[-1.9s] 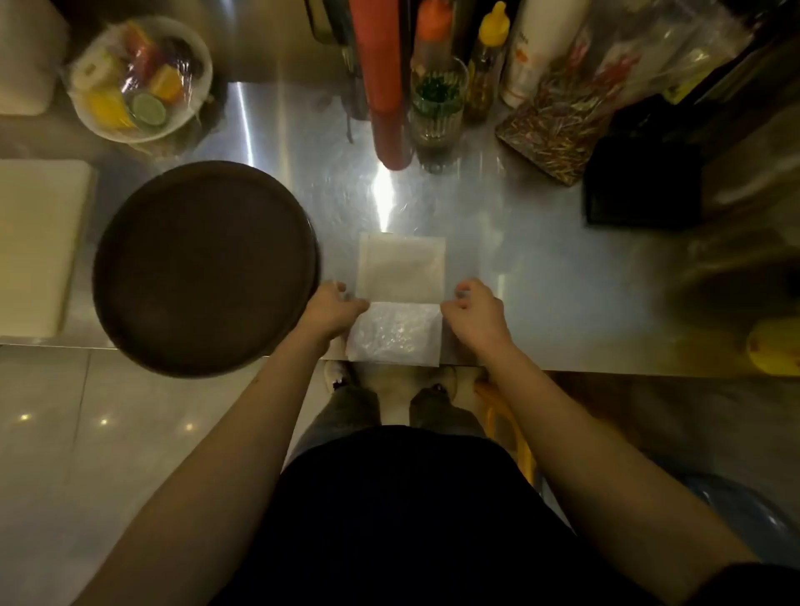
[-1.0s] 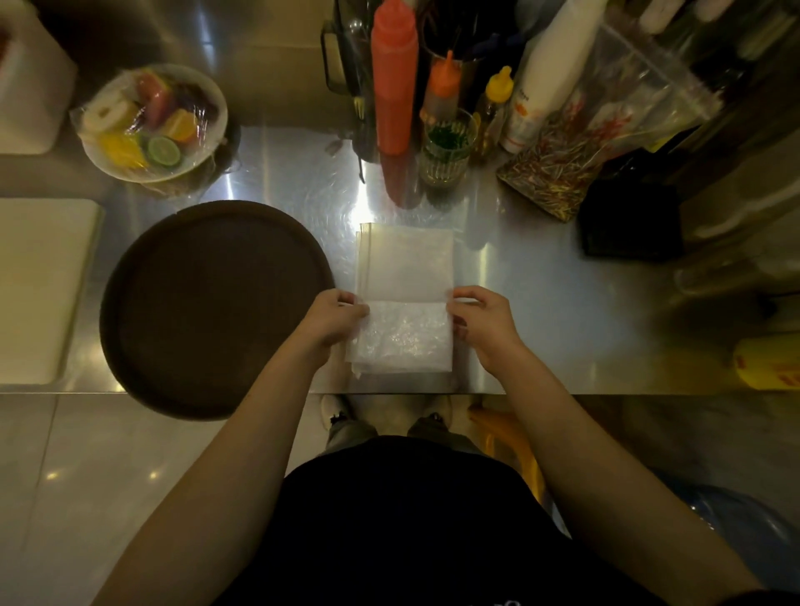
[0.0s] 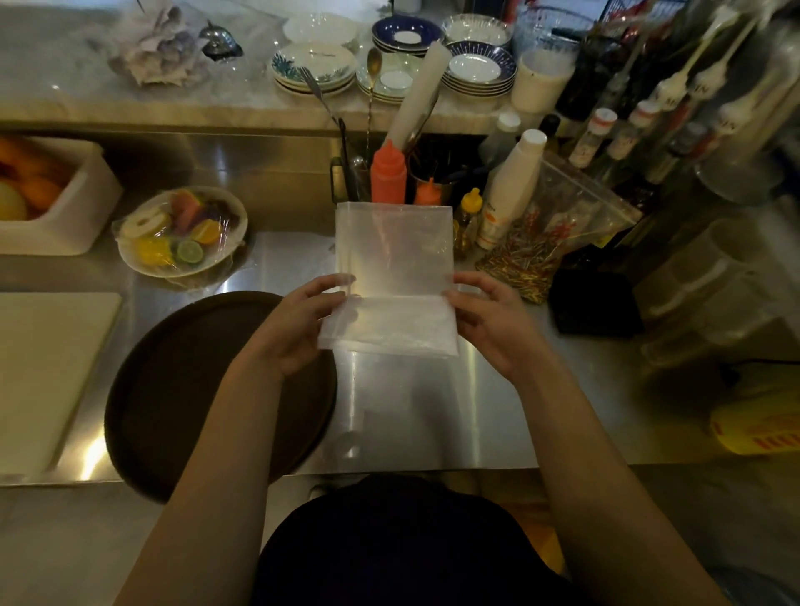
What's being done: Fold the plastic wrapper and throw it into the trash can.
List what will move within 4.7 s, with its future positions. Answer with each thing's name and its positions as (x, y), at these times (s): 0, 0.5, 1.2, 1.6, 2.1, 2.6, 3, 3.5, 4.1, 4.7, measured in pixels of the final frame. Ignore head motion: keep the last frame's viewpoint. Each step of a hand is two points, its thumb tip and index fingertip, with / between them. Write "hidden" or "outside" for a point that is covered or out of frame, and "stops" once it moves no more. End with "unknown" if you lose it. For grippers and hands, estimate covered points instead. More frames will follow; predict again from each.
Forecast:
clear plastic wrapper: (392, 285) (390, 283) (379, 290) (389, 318) (386, 274) (403, 259) (394, 256) (377, 272) (263, 303) (114, 458)
left hand: (344, 296)/(355, 279) (330, 277)/(348, 267) (341, 289)/(331, 270) (375, 301)/(386, 290) (370, 277)/(374, 269) (377, 285)/(377, 270) (369, 272)/(361, 252) (345, 271)/(323, 246) (229, 312)/(217, 290) (77, 506)/(35, 497)
right hand: (446, 296)/(446, 276) (445, 277)/(442, 262) (421, 268)/(419, 254) (412, 270)/(403, 248) (399, 279)/(403, 255) (416, 263)/(424, 243) (407, 282)/(414, 254) (409, 267)/(412, 239) (299, 292)/(288, 264) (154, 417)/(122, 392)

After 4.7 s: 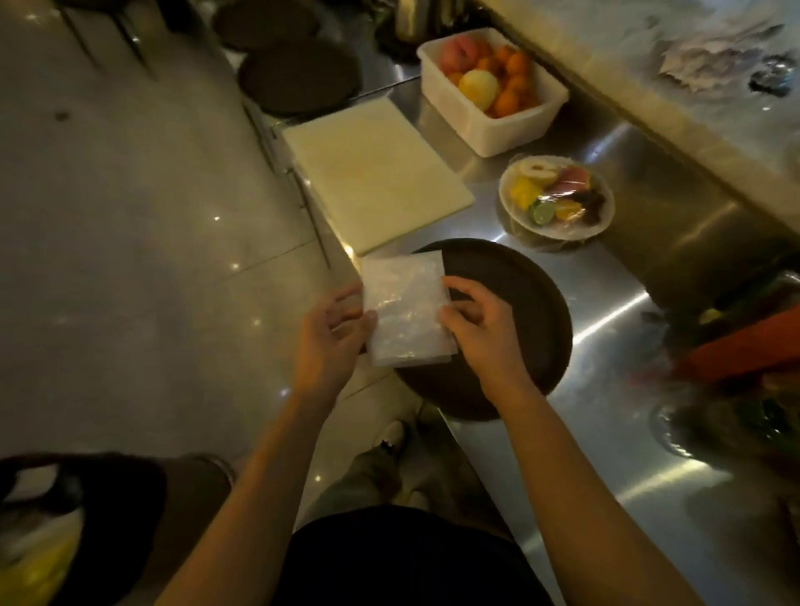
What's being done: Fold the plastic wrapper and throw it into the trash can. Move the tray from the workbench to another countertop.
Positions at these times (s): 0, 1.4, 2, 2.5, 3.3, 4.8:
clear plastic wrapper: (408, 309) outside outside outside outside outside
left hand: (372, 313)/(361, 286) outside outside outside outside (174, 503)/(185, 467)
right hand: (441, 308)/(443, 276) outside outside outside outside (264, 491)/(297, 449)

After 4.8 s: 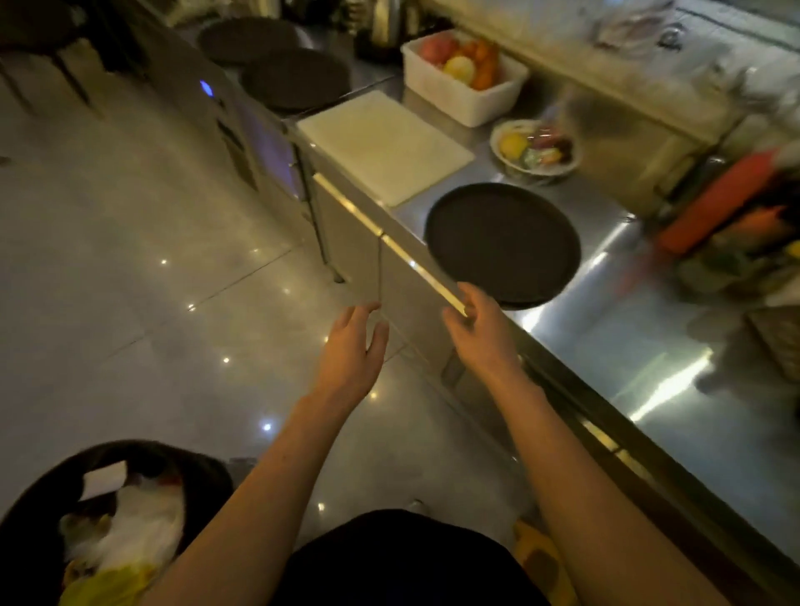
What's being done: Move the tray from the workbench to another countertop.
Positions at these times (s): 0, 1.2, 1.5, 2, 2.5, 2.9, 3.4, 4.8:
round brown serving tray: (502, 245) (502, 245) (515, 246) (515, 254) (528, 241) (513, 200) (363, 156) (305, 82)
left hand: (382, 321)/(377, 305) (466, 219)/(457, 206) (471, 219)/(458, 206) (477, 212)/(451, 206) (490, 202)/(457, 190) (465, 170)/(426, 158) (305, 137)/(261, 133) (257, 64)/(226, 60)
right hand: (446, 310)/(458, 287) (556, 265)/(583, 259) (573, 277)/(599, 273) (571, 269)/(592, 277) (594, 241)/(619, 249) (581, 187)/(607, 186) (423, 128)/(447, 121) (347, 64)/(368, 64)

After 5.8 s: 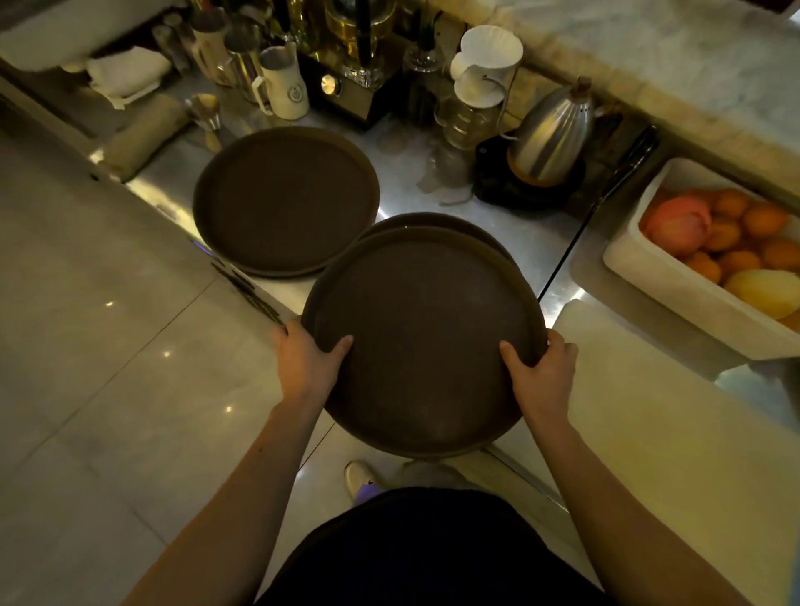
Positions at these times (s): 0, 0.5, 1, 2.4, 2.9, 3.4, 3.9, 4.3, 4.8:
round brown serving tray: (424, 341) (432, 313) (432, 310) (448, 307) stops
left hand: (348, 336)/(301, 318) (369, 303)/(326, 290) (369, 309)/(328, 295) (314, 297)/(291, 293) (175, 281)/(163, 272) (188, 239)/(166, 235) (220, 212)/(185, 208) (237, 224)/(195, 211) (230, 218)/(185, 198)
right hand: (505, 342)/(539, 332) (506, 309)/(536, 305) (502, 310)/(531, 305) (421, 291)/(441, 261) (289, 274)/(310, 241) (305, 222)/(335, 194) (345, 198)/(375, 177) (346, 192)/(374, 180) (350, 191)/(374, 175)

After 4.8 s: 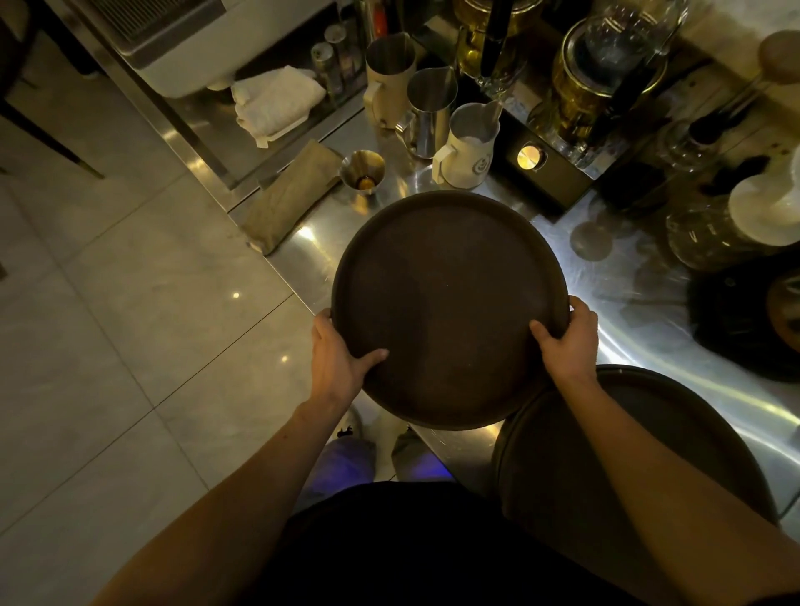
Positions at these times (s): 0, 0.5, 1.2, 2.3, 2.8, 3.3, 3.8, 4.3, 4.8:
round brown serving tray: (450, 310) (439, 287) (465, 338) (606, 529) (619, 521) (619, 521) (620, 516) (620, 513) (611, 500)
left hand: (386, 349)/(335, 311) (375, 338)/(317, 295) (373, 356)/(334, 288) (532, 473)/(515, 414) (545, 466)/(522, 423) (539, 456)/(522, 420) (538, 455)/(525, 423) (542, 452)/(522, 415) (541, 430)/(509, 410)
right hand: (532, 320)/(564, 299) (530, 301)/(557, 277) (579, 379)/(632, 366) outside outside outside outside (724, 604)/outside (722, 588)/(717, 590)

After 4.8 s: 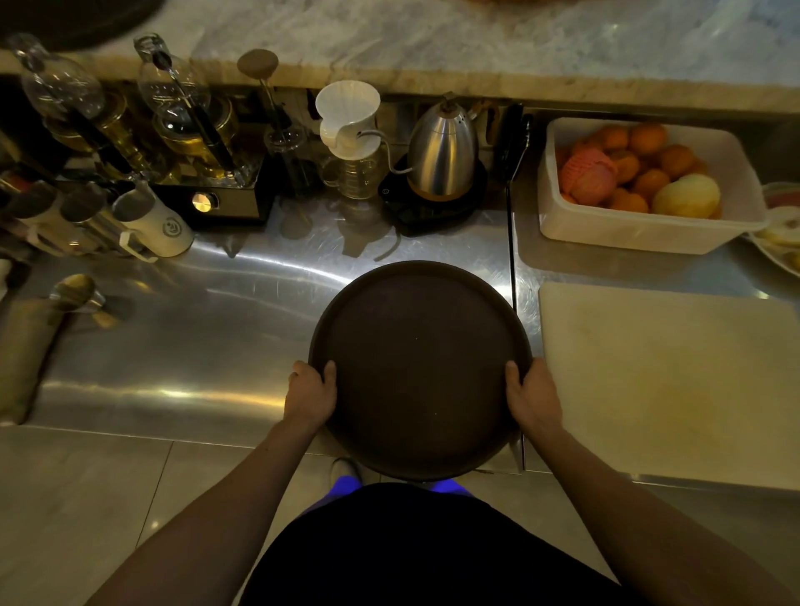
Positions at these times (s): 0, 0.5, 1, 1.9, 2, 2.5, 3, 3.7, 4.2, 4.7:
round brown serving tray: (421, 370) (424, 367) (385, 325) outside outside outside outside outside outside outside
left hand: (332, 363)/(312, 370) (333, 356)/(308, 362) (266, 314)/(242, 323) outside outside outside outside outside outside outside
right hand: (511, 362)/(520, 368) (528, 357)/(532, 355) (509, 305)/(514, 301) (92, 79)/(110, 47) (64, 36)/(84, 7) outside outside outside outside outside

